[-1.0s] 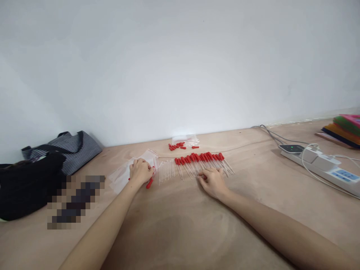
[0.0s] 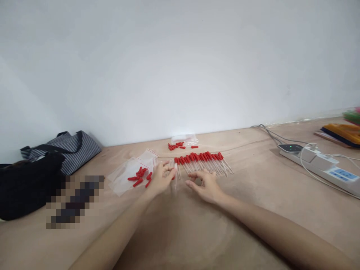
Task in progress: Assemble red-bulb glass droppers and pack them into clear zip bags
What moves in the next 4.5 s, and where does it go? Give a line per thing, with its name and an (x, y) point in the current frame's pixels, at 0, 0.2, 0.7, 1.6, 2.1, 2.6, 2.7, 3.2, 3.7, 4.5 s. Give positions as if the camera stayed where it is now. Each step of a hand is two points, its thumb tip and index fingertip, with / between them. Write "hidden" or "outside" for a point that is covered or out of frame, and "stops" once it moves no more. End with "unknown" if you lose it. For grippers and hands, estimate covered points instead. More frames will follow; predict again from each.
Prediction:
red rubber bulb: hidden hidden (175, 185) (176, 189) (176, 190) (176, 189) (174, 180) (173, 157) (178, 157) hidden
clear glass dropper tube: (176, 177) (187, 188) (188, 182) (188, 188) (188, 189) (188, 188) (187, 183) (182, 172) (182, 169) hidden
left hand: (174, 170)/(174, 175) (184, 176)/(186, 181) (178, 186)/(178, 186) (181, 188)/(182, 191) (180, 190)/(181, 192) (181, 188)/(181, 188) (178, 182)/(176, 178) (178, 161)/(177, 158) (180, 156)/(178, 155) (156, 178)/(158, 177)
right hand: (188, 182)/(188, 178) (183, 188)/(181, 181) (194, 182)/(189, 183) (190, 187)/(186, 189) (186, 187)/(185, 195) (185, 185)/(186, 194) (186, 182)/(184, 190) (188, 183)/(185, 174) (192, 182)/(188, 176) (193, 183)/(189, 181)

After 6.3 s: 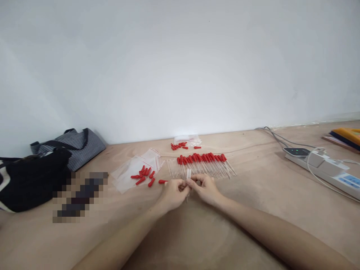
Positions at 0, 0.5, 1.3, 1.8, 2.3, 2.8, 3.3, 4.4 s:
red rubber bulb: (163, 181) (163, 183) (181, 192) (181, 193) (181, 196) (183, 199) (184, 198) (196, 160)
clear glass dropper tube: (187, 181) (193, 183) (194, 191) (194, 192) (193, 195) (193, 199) (193, 199) hidden
left hand: (191, 186)/(188, 194) (165, 182)/(166, 179) (181, 194)/(181, 194) (183, 195)/(185, 196) (185, 196)/(185, 200) (186, 199)/(187, 201) (186, 197)/(186, 200) (152, 181)/(150, 183)

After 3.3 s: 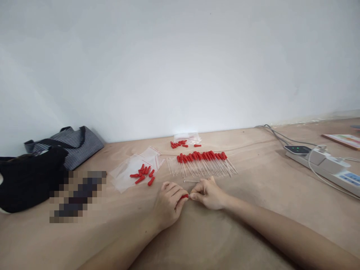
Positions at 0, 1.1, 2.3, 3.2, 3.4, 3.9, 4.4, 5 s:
red rubber bulb: (184, 197) (196, 158) hidden hidden hidden hidden hidden hidden
clear glass dropper tube: (193, 181) (193, 181) (193, 187) (192, 186) (193, 188) (194, 191) (192, 188) hidden
red rubber bulb: (151, 181) (149, 180) (182, 183) (181, 187) (182, 189) (183, 193) (181, 188) (204, 158)
left hand: (186, 196)/(187, 198) (152, 180)/(149, 181) (183, 186)/(186, 185) (184, 187)/(185, 190) (185, 189)/(186, 193) (187, 193)/(188, 196) (185, 190)/(185, 192) (171, 167)/(172, 165)
right hand: (190, 194)/(193, 204) (194, 164)/(197, 165) (192, 188)/(191, 191) (194, 187)/(192, 190) (195, 188)/(193, 190) (194, 189)/(196, 197) (192, 188)/(191, 194) (206, 164)/(203, 163)

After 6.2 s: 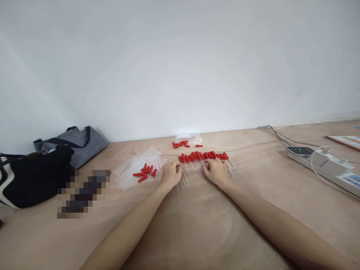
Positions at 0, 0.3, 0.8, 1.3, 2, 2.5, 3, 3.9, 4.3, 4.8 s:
bunch of red rubber bulbs: (145, 173) (145, 173) (146, 172) (160, 173) (160, 176) stops
red rubber bulb: hidden hidden hidden hidden hidden (167, 174) (181, 180) (181, 184) (181, 185) (182, 189)
clear glass dropper tube: hidden hidden (185, 177) (188, 178) (204, 175) (201, 173) (193, 176) (192, 183) (192, 185) (192, 188)
left hand: (180, 168)/(181, 168) (167, 166)/(168, 166) (146, 176)/(141, 170) (162, 174)/(162, 170) (160, 178)/(158, 175) (164, 177)/(169, 171) (182, 182)/(184, 181) (184, 184)/(184, 186) (185, 185)/(185, 189) (185, 188)/(186, 191)
right hand: (205, 165)/(204, 164) (204, 166)/(203, 166) (186, 179)/(191, 183) (192, 181)/(194, 186) (208, 176)/(206, 178) (206, 174)/(202, 176) (200, 180)/(191, 177) (196, 184)/(189, 182) (200, 185)/(191, 186) (192, 186)/(192, 193)

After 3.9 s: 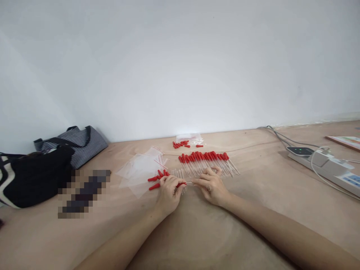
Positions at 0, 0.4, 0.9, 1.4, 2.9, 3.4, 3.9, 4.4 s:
red rubber bulb: (154, 187) (154, 187) (154, 187) (154, 187) (154, 183) (167, 181) (185, 182) (183, 185)
clear glass dropper tube: hidden hidden hidden hidden (184, 178) (187, 167) (197, 181) (195, 185)
left hand: (185, 183)/(185, 186) (185, 185)/(186, 189) (186, 188)/(187, 190) (186, 188)/(187, 190) (159, 184)/(158, 185) (171, 182)/(171, 180) (187, 183)/(189, 182) (186, 185)/(188, 186)
right hand: (197, 184)/(190, 182) (201, 184)/(192, 186) (193, 186)/(193, 193) unknown

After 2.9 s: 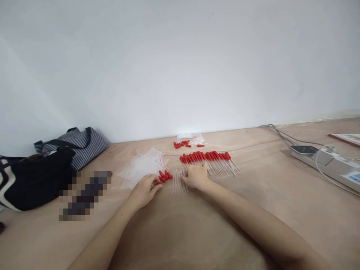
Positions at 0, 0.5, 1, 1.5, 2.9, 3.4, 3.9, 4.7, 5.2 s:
red rubber bulb: (156, 184) (169, 182) (187, 183) (185, 186) (182, 187) (186, 160) (190, 160) hidden hidden
clear glass dropper tube: (185, 178) (188, 167) (199, 182) (197, 185) (193, 186) (192, 170) hidden hidden hidden
red rubber bulb: hidden hidden (153, 181) (153, 181) (153, 181) (154, 180) (154, 180) (168, 179) (184, 182)
clear glass dropper tube: hidden hidden hidden hidden hidden hidden hidden (182, 175) (199, 178)
left hand: (161, 185)/(160, 186) (173, 183)/(172, 181) (188, 184)/(191, 182) (188, 186)/(190, 186) (185, 186)/(187, 186) (166, 177)/(167, 171) (156, 181)/(159, 176) (174, 181)/(170, 179) (184, 183)/(185, 177)
right hand: (182, 176)/(188, 177) (189, 170)/(190, 174) (202, 184)/(198, 183) (200, 187)/(193, 186) (198, 189)/(195, 189) (195, 171)/(192, 168) (191, 166)/(192, 166) (185, 175)/(188, 176) (207, 183)/(199, 180)

